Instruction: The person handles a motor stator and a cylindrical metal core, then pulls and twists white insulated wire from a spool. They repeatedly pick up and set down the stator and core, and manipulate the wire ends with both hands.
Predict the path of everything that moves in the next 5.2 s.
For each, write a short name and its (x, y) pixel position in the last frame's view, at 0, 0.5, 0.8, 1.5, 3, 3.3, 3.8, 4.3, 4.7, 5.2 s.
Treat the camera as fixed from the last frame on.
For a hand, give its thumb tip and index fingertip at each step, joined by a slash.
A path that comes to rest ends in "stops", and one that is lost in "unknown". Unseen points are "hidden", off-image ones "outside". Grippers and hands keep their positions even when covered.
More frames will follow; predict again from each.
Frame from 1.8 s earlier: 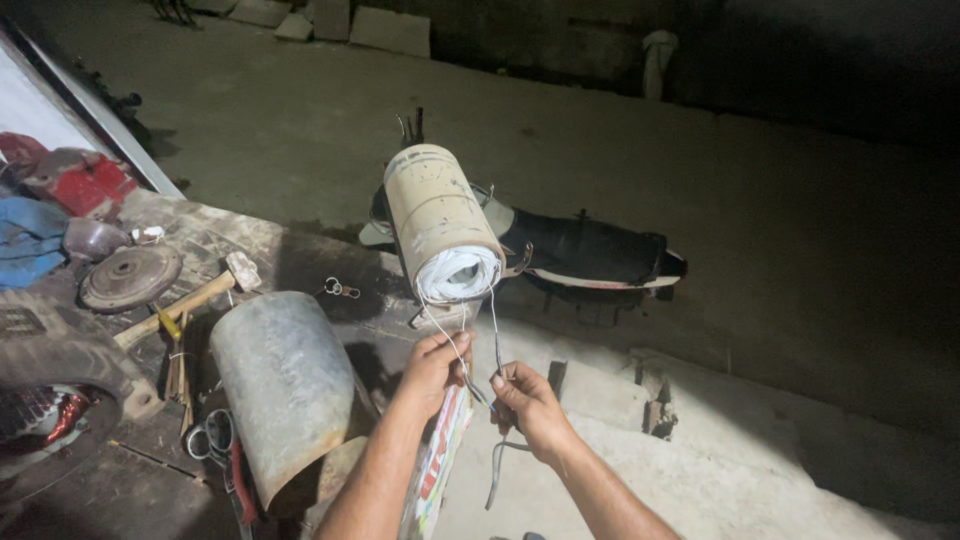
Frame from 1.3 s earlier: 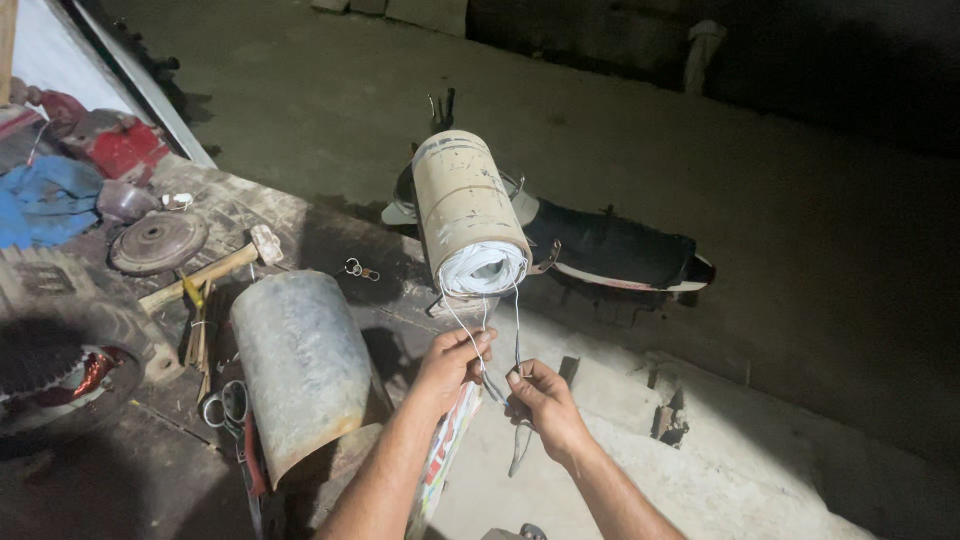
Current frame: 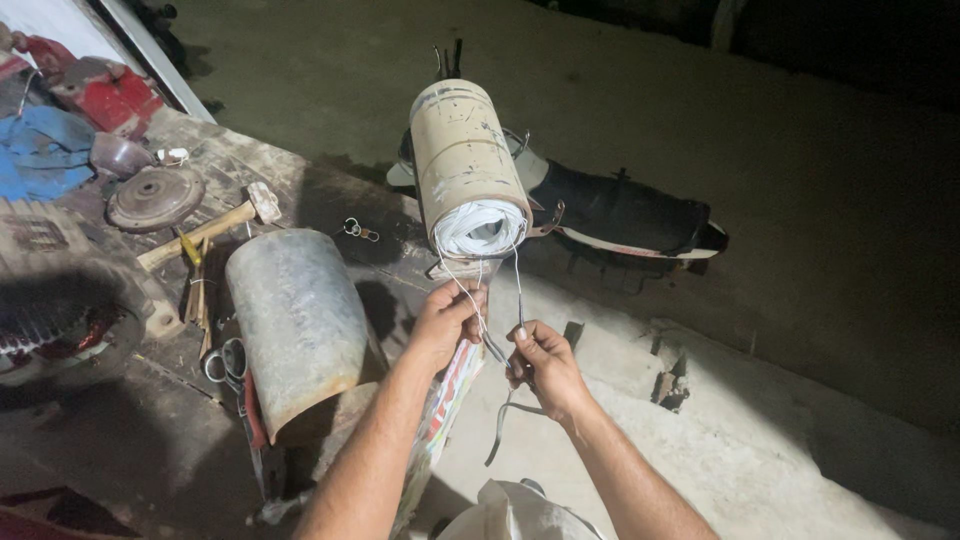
white lead wires with dark cable end: (502, 330) (503, 333) (488, 343) (453, 346) (479, 321) (505, 314) (523, 323) (501, 275) stops
smooth steel cylindrical stator core: (300, 330) (300, 330) (300, 330) (300, 330) (300, 330) (300, 330) (300, 330) (300, 330) (227, 345) (227, 319)
left hand: (481, 295)/(483, 292) (450, 281)/(459, 277) (427, 283)/(440, 277) (446, 249)/(432, 172) (442, 227)/(420, 147) (443, 233)/(415, 157) (453, 268)/(406, 225) (340, 463)/(325, 467) (272, 428)/(209, 414) (252, 393)/(227, 336)
right hand: (520, 330)/(511, 343) (520, 332)/(512, 343) (509, 337)/(504, 348) (454, 369)/(459, 355) (498, 346)/(500, 347) (528, 333)/(527, 335) (542, 329)/(543, 328) (547, 304)/(555, 281) (415, 391)/(417, 354) (333, 364)/(340, 318)

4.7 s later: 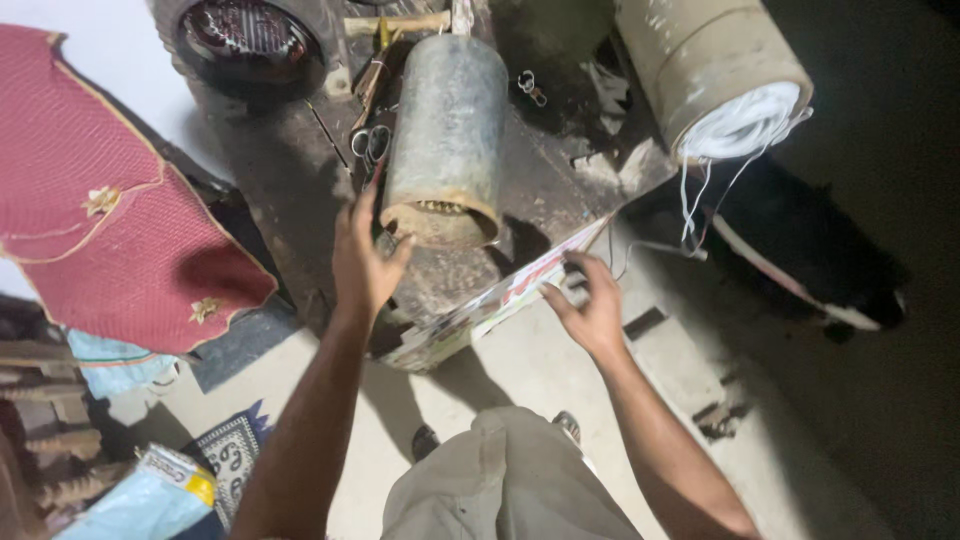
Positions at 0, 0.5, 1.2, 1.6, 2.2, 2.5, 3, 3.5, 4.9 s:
smooth steel cylindrical stator core: (446, 138) (446, 124) (442, 136) (439, 157) (447, 94) (460, 92) (461, 100) (470, 127) (513, 165)
left hand: (410, 241)/(374, 196) (405, 202)/(418, 137) (402, 225)/(402, 147) (377, 154)/(410, 94) (378, 36)/(390, 11) (396, 41)/outside (405, 16)/outside (422, 64)/(449, 21) (485, 89)/(503, 65)
right hand: (543, 288)/(565, 256) (480, 220)/(510, 182) (492, 253)/(500, 223) (504, 217)/(524, 201) (510, 90)/(521, 72) (512, 79)/(522, 49) (535, 67)/(530, 47) (554, 102)/(544, 81) (605, 155)/(602, 152)

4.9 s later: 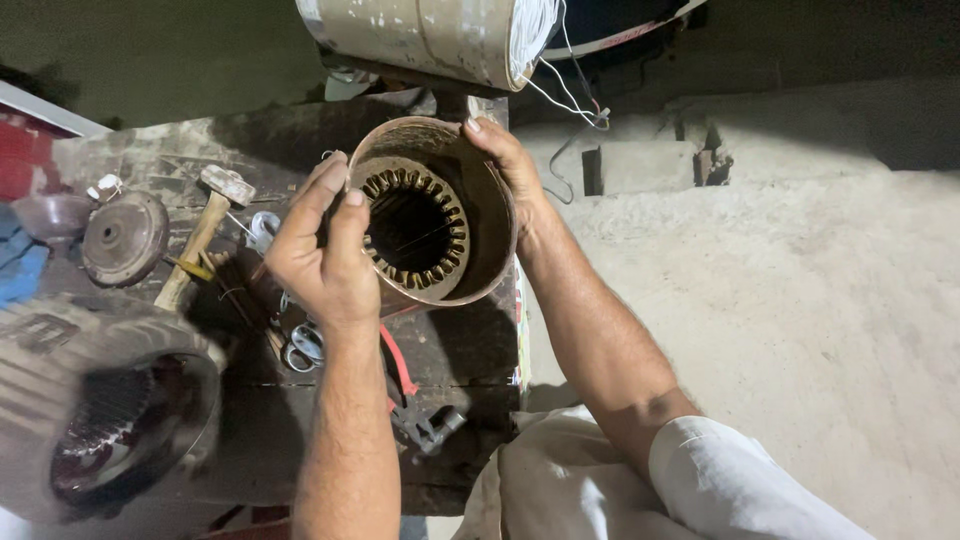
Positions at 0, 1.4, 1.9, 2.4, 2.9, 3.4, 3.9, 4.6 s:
smooth steel cylindrical stator core: (427, 213) (405, 231) (428, 310) (419, 285) (411, 271) (390, 260) (378, 255) (366, 263)
left hand: (353, 199)/(341, 169) (326, 199)/(313, 167) (421, 314)/(412, 307) (489, 346)/(489, 337) (487, 352)/(488, 345) (447, 343)/(439, 342) (461, 330)/(439, 313) (445, 346)/(387, 301)
right hand: (469, 122)/(460, 121) (476, 150)/(464, 155) (513, 241)/(500, 239) (563, 264)/(544, 264) (559, 274)/(538, 261) (537, 268)/(522, 250) (523, 271)/(517, 247) (504, 280)/(501, 239)

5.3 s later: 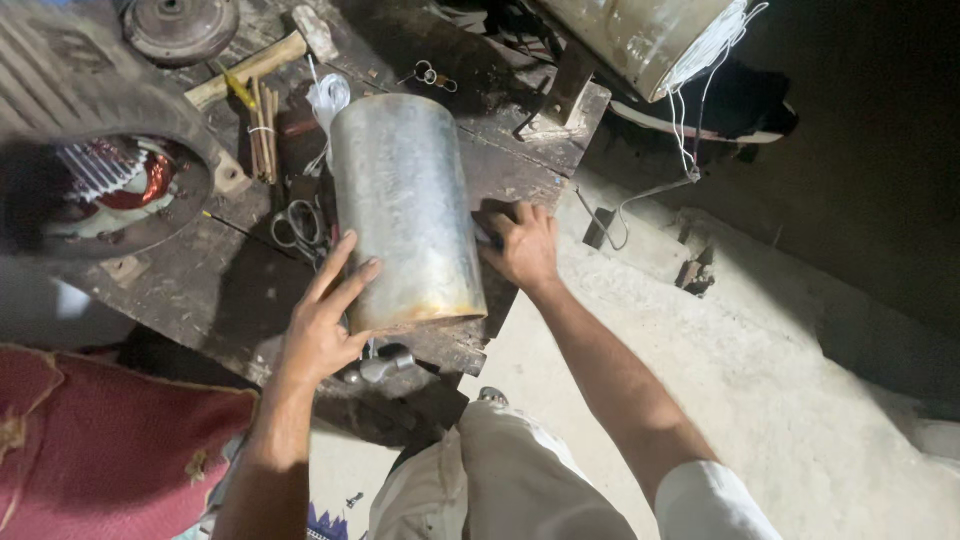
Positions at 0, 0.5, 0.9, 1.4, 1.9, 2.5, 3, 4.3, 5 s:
smooth steel cylindrical stator core: (408, 213) (402, 215) (401, 229) (428, 271) (425, 312) (475, 296) (485, 248) (498, 225) (487, 221)
left hand: (369, 332)/(376, 262) (367, 325)/(350, 242) (333, 314)/(330, 247) (301, 237)/(314, 238) (323, 350)/(341, 358) (390, 222)/(386, 240) (408, 172)/(397, 187) (394, 114)/(409, 135) (376, 134)/(402, 139)
right hand: (486, 252)/(493, 218) (483, 123)/(491, 124) (469, 161)/(476, 139) (527, 270)/(534, 266) (521, 340)/(530, 330) (524, 361)/(542, 340) (518, 350)/(542, 327) (468, 279)/(501, 261) (472, 305)/(487, 282)

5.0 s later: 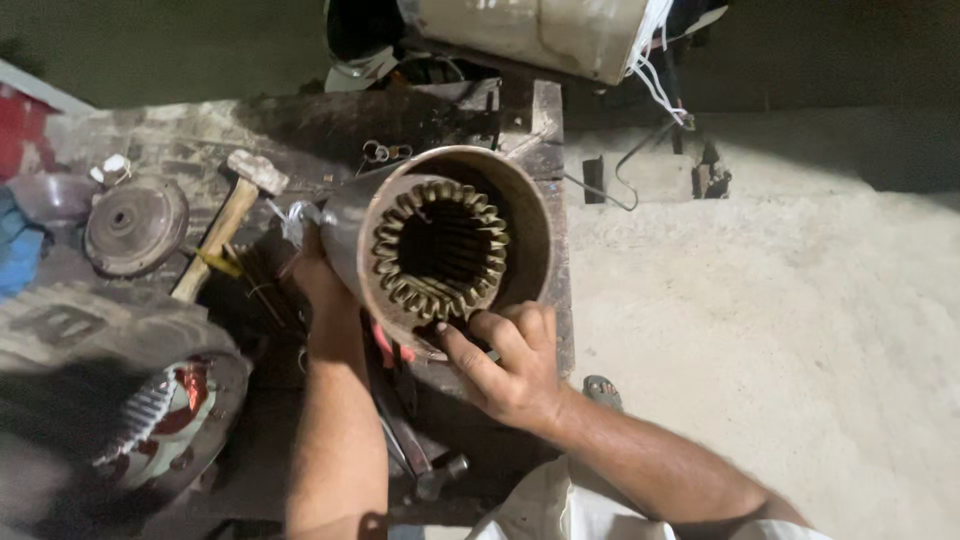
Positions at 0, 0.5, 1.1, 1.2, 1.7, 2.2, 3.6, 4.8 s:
smooth steel cylindrical stator core: (435, 252) (428, 217) (404, 194) (404, 188) (394, 189) (420, 221) (432, 238) (358, 231)
left hand: (303, 224)/(330, 215) (298, 216)/(329, 201) (297, 235)/(329, 212) (296, 236)/(329, 212) (296, 239)/(327, 215) (296, 219)/(316, 211) (298, 214)/(314, 252) (395, 469)/(343, 453)
right hand: (446, 348)/(443, 325) (429, 336)/(429, 303) (395, 310)/(404, 280) (391, 303)/(405, 271) (390, 303)/(393, 270) (393, 320)/(418, 311) (506, 292)/(513, 285) (472, 277)/(484, 265)

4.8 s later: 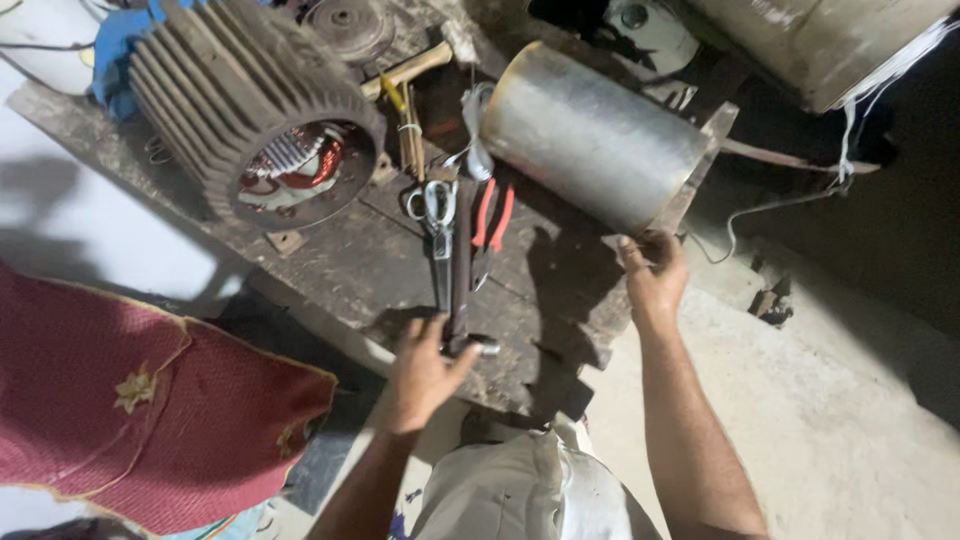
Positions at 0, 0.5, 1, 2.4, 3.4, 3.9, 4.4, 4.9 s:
finned motor stator with copper windings: (255, 117) (255, 117) (255, 117) (254, 119) (252, 106) (264, 169) (277, 221) (244, 157)
left hand: (479, 349)/(444, 313) (462, 349)/(451, 307) (457, 332)/(459, 274) (241, 218)/(125, 141) (231, 211)/(117, 136) (219, 271)/(134, 201) (239, 305)/(154, 256) (149, 197)/(95, 128)
right hand: (626, 242)/(640, 239) (466, 308)/(494, 296) (465, 300)/(485, 278) (382, 204)/(379, 171) (349, 150)/(363, 121) (364, 227)/(373, 206) (380, 250)/(389, 225) (332, 157)/(360, 135)

